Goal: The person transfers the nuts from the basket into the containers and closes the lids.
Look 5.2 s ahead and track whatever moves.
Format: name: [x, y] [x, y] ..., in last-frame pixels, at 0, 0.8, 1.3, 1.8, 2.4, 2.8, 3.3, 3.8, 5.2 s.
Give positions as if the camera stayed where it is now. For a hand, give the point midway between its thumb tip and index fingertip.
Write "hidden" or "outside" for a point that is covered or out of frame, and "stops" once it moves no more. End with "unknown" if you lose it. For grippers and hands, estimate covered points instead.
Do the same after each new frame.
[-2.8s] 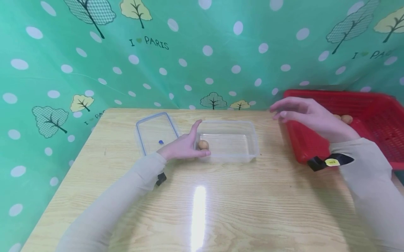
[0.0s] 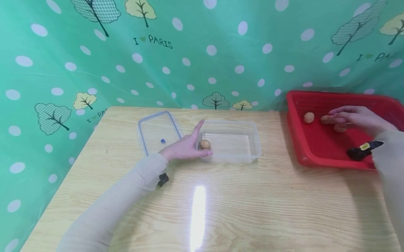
brown walnut: [340, 128] [340, 128] [332, 126] [321, 127] [317, 128] [319, 121] [317, 117] [312, 114] [285, 111]
right hand: [328, 118] [349, 120] [334, 125] [322, 125] [320, 127] [320, 121] [320, 116] [315, 113] [286, 109]

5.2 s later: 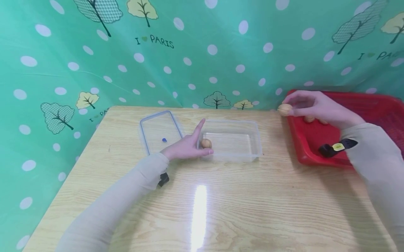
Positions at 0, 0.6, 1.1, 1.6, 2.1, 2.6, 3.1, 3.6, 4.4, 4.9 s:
brown walnut: [285, 110] [268, 113] [252, 115] [238, 121] [223, 129] [215, 131] [210, 131] [208, 135] stops
right hand: [287, 108] [267, 112] [251, 112] [237, 119] [221, 128] [213, 130] [208, 130] [206, 134] stops

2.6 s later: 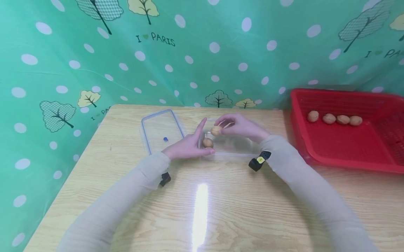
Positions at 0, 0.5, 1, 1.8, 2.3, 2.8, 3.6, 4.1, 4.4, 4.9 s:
brown walnut: [217, 130] [212, 130] [210, 134] stops
right hand: [214, 130] [210, 130] [208, 133] [208, 134] [209, 134] [216, 131] [230, 136] [246, 135] [254, 135] [272, 128]

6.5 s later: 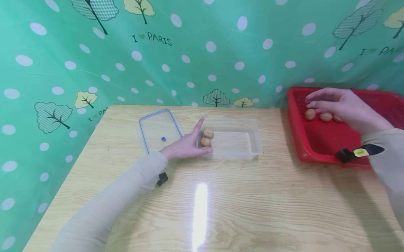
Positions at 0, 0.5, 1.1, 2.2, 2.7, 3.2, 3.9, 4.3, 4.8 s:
brown walnut: [352, 118] [352, 118] [352, 118] [352, 118] [348, 122] [346, 125] [344, 120] [345, 116] [339, 110]
right hand: [310, 102] [317, 99] [332, 101] unknown

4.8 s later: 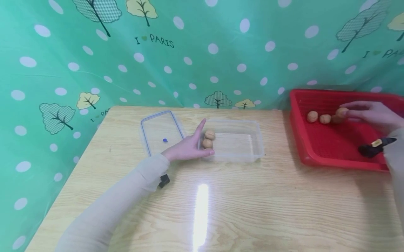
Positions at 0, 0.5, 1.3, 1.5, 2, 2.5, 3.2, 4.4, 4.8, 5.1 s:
brown walnut: [342, 113] [333, 110] [325, 106] [322, 105] [316, 102] [305, 103] [286, 106] [252, 123] [241, 131] [235, 137]
right hand: [340, 110] [333, 108] [325, 104] [322, 104] [317, 99] [304, 102] [283, 105] [248, 123] [238, 132] [231, 138]

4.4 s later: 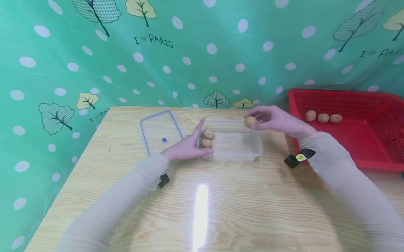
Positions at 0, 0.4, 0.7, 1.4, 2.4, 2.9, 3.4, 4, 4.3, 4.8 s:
brown walnut: [251, 122] [240, 131] [233, 136] [223, 147] [218, 151] stops
right hand: [247, 122] [236, 131] [230, 138] [220, 148] [216, 152] [217, 150] [219, 147] [231, 138] [238, 137] [253, 130]

